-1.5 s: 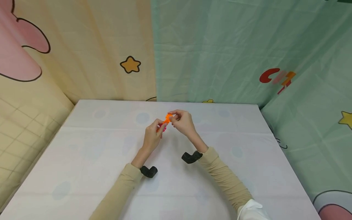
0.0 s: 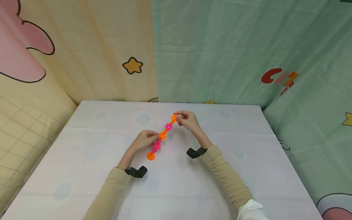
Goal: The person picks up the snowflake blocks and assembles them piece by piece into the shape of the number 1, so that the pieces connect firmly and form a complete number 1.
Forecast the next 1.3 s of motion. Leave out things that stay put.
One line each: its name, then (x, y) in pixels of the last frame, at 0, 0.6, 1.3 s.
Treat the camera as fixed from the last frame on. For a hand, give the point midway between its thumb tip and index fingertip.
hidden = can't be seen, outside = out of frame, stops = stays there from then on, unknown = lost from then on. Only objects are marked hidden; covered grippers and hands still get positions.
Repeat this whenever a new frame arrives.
orange and pink snowflake block chain: (163, 136) (169, 133) (171, 134)
left hand: (157, 136) (164, 135) (167, 136)

